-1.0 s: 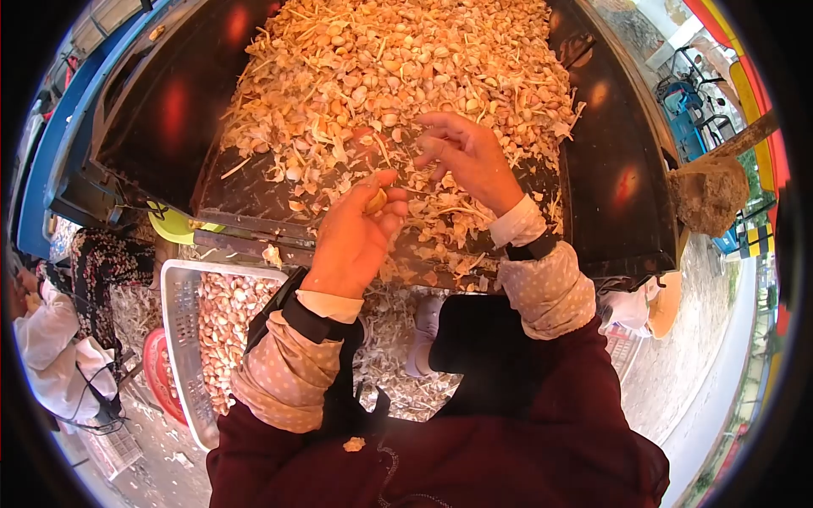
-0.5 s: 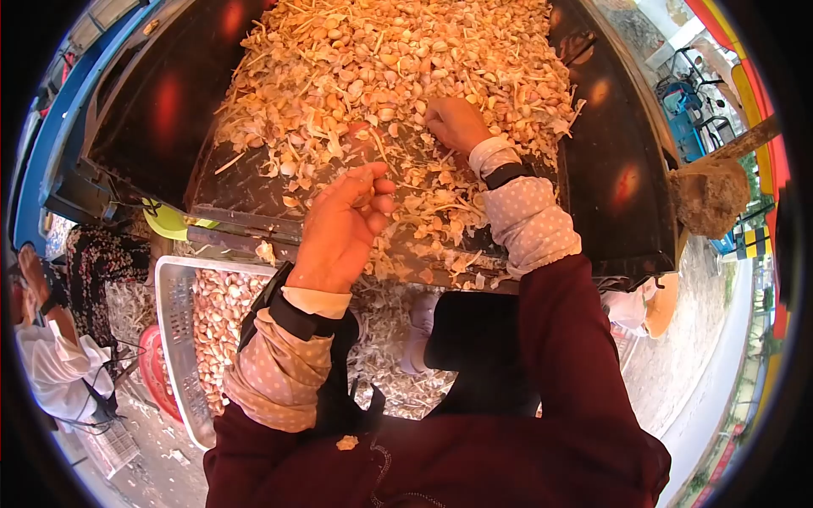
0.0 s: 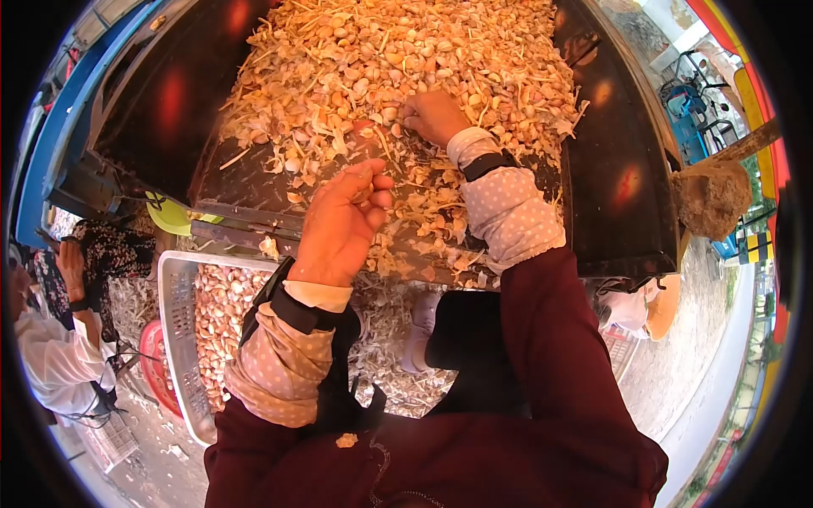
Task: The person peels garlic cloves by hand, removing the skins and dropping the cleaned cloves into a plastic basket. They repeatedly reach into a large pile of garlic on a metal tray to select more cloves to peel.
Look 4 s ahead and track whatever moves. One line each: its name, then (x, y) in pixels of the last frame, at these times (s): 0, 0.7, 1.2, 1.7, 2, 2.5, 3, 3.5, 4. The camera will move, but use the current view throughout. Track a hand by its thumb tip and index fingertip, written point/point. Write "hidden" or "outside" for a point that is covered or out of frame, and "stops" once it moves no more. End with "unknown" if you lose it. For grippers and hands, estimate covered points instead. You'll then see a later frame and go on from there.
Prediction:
garlic clove with papery skin: hidden hidden hidden (393, 130) (396, 143) (402, 171) (411, 210) (410, 210) hidden
left hand: (366, 174)/(378, 164) (368, 171)/(382, 168) (358, 170)/(382, 173) (358, 166)/(371, 165) (388, 178)/(393, 179) (403, 204)/(400, 196) (409, 211)/(411, 190) (403, 203)/(404, 165) outside
right hand: (411, 118)/(409, 114) (421, 117)/(421, 114) (404, 123)/(404, 122) (391, 144)/(395, 132) (400, 196)/(371, 160) (418, 223)/(398, 192) (427, 215)/(424, 208) (472, 202)/(462, 188) (507, 185)/(498, 181)

